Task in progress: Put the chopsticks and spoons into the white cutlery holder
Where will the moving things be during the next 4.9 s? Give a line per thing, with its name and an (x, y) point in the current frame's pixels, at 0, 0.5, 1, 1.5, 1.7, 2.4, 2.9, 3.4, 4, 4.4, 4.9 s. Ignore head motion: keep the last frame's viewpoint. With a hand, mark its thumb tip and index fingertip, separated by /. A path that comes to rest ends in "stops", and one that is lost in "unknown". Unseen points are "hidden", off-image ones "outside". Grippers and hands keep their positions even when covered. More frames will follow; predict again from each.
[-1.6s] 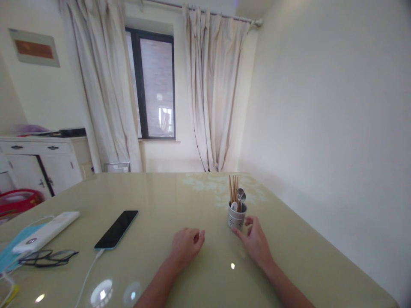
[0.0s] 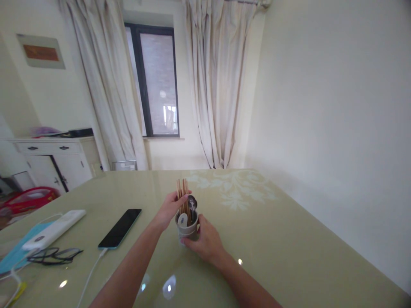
large metal spoon: (193, 208) (193, 208) (193, 208) (187, 206) (185, 204) (185, 205) (184, 205) (173, 193) (154, 230) stops
small round metal spoon: (191, 204) (187, 206) (190, 204) (190, 202) (188, 202) (188, 201) (188, 201) (187, 202) (186, 201) (186, 200) (158, 186)
bunch of wooden chopsticks: (184, 198) (184, 197) (182, 194) (150, 177) (154, 208) (163, 231) stops
left hand: (191, 194)/(190, 192) (192, 194)/(192, 198) (189, 185)/(189, 188) (149, 157)/(150, 160) (162, 187)/(158, 188) (177, 212)/(169, 214) (180, 194)/(182, 195) (165, 172)/(163, 171) (168, 208)/(163, 210) (181, 191)/(181, 198) (157, 175)/(157, 177)

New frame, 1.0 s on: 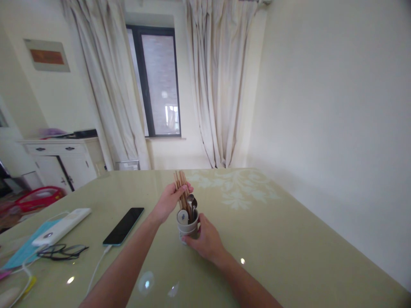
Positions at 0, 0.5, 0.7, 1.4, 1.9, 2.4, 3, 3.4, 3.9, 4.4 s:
large metal spoon: (194, 207) (189, 205) (186, 203) (187, 204) (186, 204) (174, 192) (156, 228) stops
small round metal spoon: (191, 203) (192, 201) (189, 201) (190, 200) (189, 200) (188, 201) (188, 200) (188, 199) (160, 185) (151, 221)
bunch of wooden chopsticks: (183, 193) (152, 176) (156, 207) (165, 230) stops
left hand: (190, 185)/(190, 187) (151, 157)/(152, 160) (163, 186)/(160, 187) (179, 211)/(171, 213) (181, 193)/(183, 194) (166, 172)/(164, 171) (170, 207)/(165, 209) (182, 190)/(183, 197) (159, 175)/(159, 177) (164, 207)/(156, 209)

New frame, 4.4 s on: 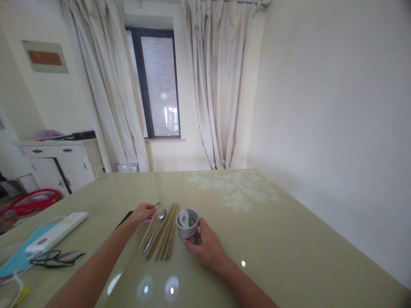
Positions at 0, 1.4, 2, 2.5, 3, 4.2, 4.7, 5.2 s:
white cutlery holder: (187, 230) (188, 230) (188, 229) (187, 228) (188, 228) (193, 225) (189, 227) (201, 233)
white ceramic spoon: (184, 218) (181, 199) (156, 219) (156, 224) (156, 224) hidden hidden hidden
small round metal spoon: (150, 225) (142, 239) stops
bunch of wooden chopsticks: (166, 233) (166, 233) (166, 233) (166, 233) (166, 233) (168, 221) (169, 220) (181, 223)
left hand: (164, 210)/(156, 212) (176, 192)/(172, 194) (164, 206)/(159, 208) (158, 210)/(157, 212) (157, 213)/(157, 213) (170, 225)/(163, 210) (171, 223)/(161, 209) (182, 227)/(179, 212)

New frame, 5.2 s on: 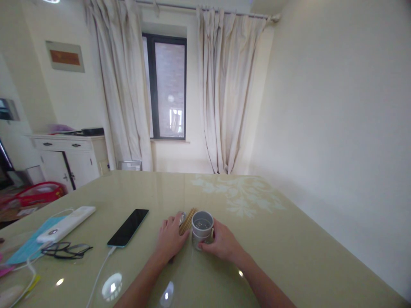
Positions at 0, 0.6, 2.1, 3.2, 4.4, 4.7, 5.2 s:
white cutlery holder: (206, 236) (224, 245) (220, 256) stops
bunch of wooden chopsticks: (186, 224) (201, 229) (204, 220) stops
wooden chopstick: hidden hidden (224, 219) (220, 229) hidden hidden hidden
wooden chopstick: hidden hidden hidden (211, 214) (224, 224) hidden hidden
wooden chopstick: hidden hidden hidden hidden (204, 221) (200, 209) (232, 204)
left hand: (186, 229)/(183, 213) (198, 236)/(195, 219) (200, 234)/(200, 237) (204, 230)/(202, 231) (202, 228)/(199, 234) (199, 220)/(199, 221) (198, 219)/(202, 222)

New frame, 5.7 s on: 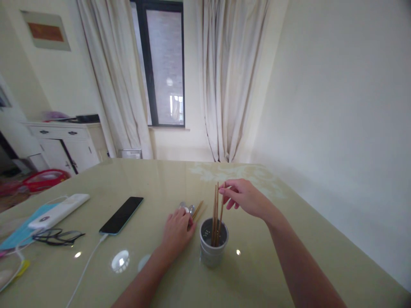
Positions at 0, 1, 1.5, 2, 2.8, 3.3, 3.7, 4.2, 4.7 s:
bunch of wooden chopsticks: (197, 211) (197, 211) (197, 211) (197, 211) hidden hidden hidden (226, 217) (228, 220)
wooden chopstick: hidden (204, 210) (231, 194) (225, 213) hidden hidden hidden hidden hidden
wooden chopstick: hidden hidden hidden hidden (200, 213) (231, 205) (228, 213) hidden hidden
wooden chopstick: hidden hidden hidden hidden hidden (196, 210) (196, 213) (194, 199) (228, 204)
left hand: (192, 222)/(190, 225) (197, 216)/(195, 217) (193, 210)/(194, 215) (191, 222)/(190, 225) (197, 211)/(195, 217) (190, 221)/(191, 220) (192, 217)/(191, 220) (188, 208)/(188, 208) (199, 220)/(203, 208)
right hand: (220, 190)/(219, 196) (214, 194)/(208, 198) (241, 165)/(240, 171) (224, 187)/(231, 202) (201, 186)/(202, 190) (231, 174)/(232, 185) (226, 186)/(234, 202) (223, 181)/(229, 186) (246, 165)/(248, 167)

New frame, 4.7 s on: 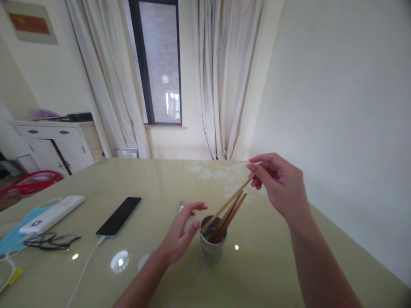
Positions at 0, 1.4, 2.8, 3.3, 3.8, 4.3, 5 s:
large metal spoon: (190, 210) (190, 210) (190, 210) hidden hidden hidden (230, 214)
small round metal spoon: (181, 205) (181, 205) (178, 194) (209, 200) (204, 209) (207, 214) (207, 211)
bunch of wooden chopsticks: (228, 218) (221, 214) stops
left hand: (199, 218)/(203, 206) (183, 219)/(178, 219) (175, 203)/(176, 205) (210, 197)/(208, 196) (207, 213)/(204, 214) (207, 217)/(207, 220) (192, 204)/(194, 213)
right hand: (247, 163)/(248, 164) (222, 180)/(227, 175) (230, 213)/(225, 219) (231, 218)/(222, 217) (218, 203)/(217, 214) (215, 194)/(216, 200) (243, 193)/(243, 195)

